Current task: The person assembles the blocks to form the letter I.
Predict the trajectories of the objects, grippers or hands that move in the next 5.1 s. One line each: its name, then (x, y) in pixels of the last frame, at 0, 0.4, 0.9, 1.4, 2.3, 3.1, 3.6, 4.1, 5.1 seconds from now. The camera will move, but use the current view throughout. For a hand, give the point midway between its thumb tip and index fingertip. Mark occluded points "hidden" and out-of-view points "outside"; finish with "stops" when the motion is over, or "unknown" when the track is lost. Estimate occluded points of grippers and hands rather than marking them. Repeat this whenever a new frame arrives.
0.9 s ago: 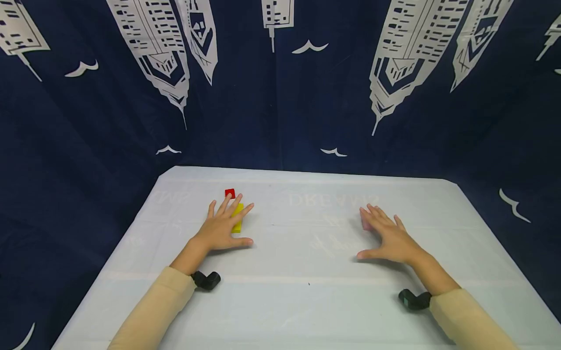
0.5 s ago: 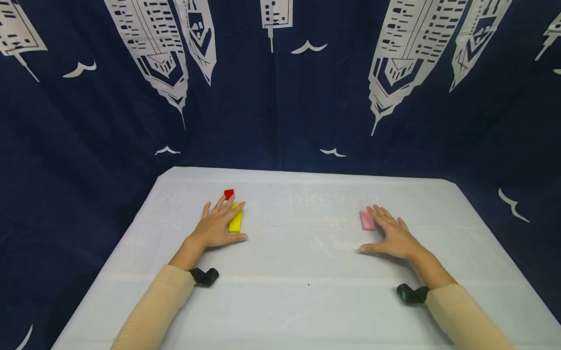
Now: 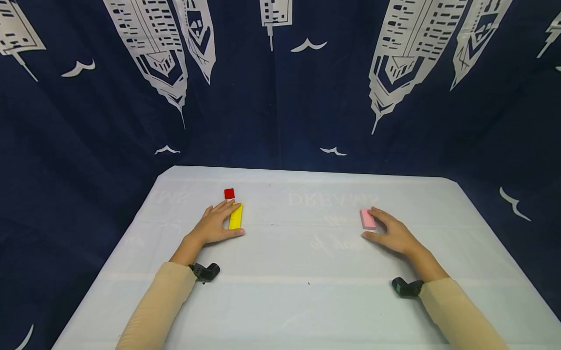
yellow rectangular block: (236, 218) (236, 217) (236, 217) (236, 217) (241, 217) (253, 216) (261, 217) (269, 218) (283, 219)

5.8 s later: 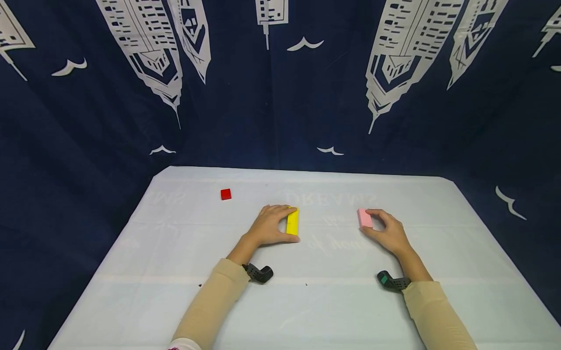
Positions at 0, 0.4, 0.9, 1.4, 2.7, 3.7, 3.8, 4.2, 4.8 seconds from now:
pink rectangular block: (365, 219) (365, 218) (365, 218) (365, 218) (360, 222) (345, 227) (343, 228) (336, 232) (327, 236)
right hand: (371, 220) (371, 220) (371, 219) (372, 220) (367, 223) (351, 230) (349, 230) (341, 234) (333, 238)

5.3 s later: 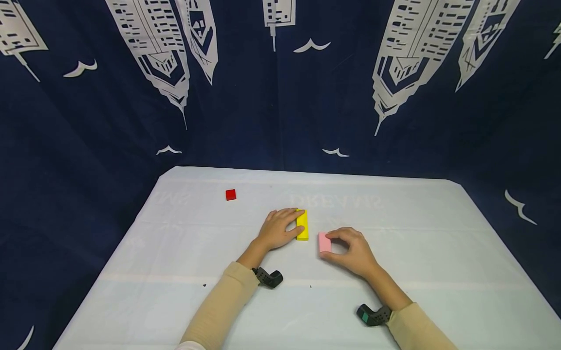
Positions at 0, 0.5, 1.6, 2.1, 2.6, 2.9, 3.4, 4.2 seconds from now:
pink rectangular block: (324, 243) (319, 248) (305, 255) (303, 255) stops
right hand: (329, 246) (323, 251) (310, 258) (307, 258) (308, 255) (307, 254) (307, 253) (309, 238)

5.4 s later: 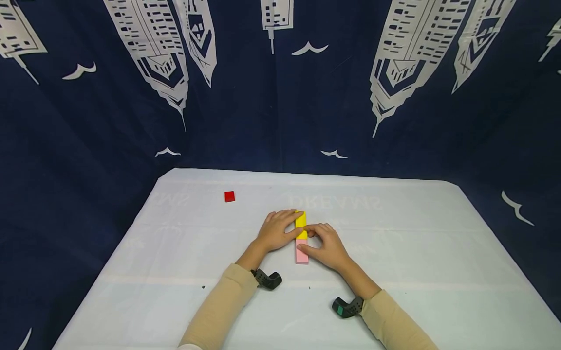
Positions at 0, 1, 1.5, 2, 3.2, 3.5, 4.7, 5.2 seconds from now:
left hand: (309, 220) (309, 220) (302, 215) (281, 206) (239, 189) (235, 189) (236, 195) (236, 195)

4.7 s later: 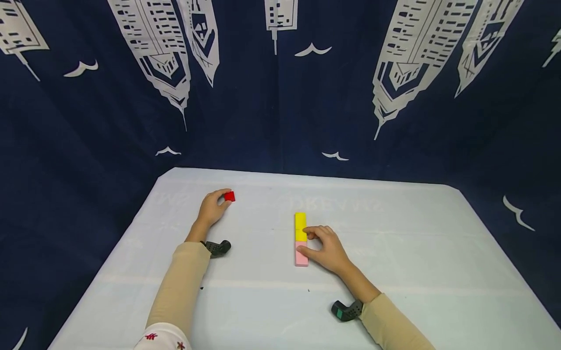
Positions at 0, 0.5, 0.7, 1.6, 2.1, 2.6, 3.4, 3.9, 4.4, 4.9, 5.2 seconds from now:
small red cube: (230, 196) (230, 196) (230, 196) (240, 196) (248, 195) (259, 194) (274, 196) (282, 199) (287, 201) (294, 202) (296, 203)
left hand: (236, 196) (236, 196) (236, 196) (247, 196) (256, 194) (266, 193) (281, 196) (288, 198) (294, 200) (300, 201) (304, 202)

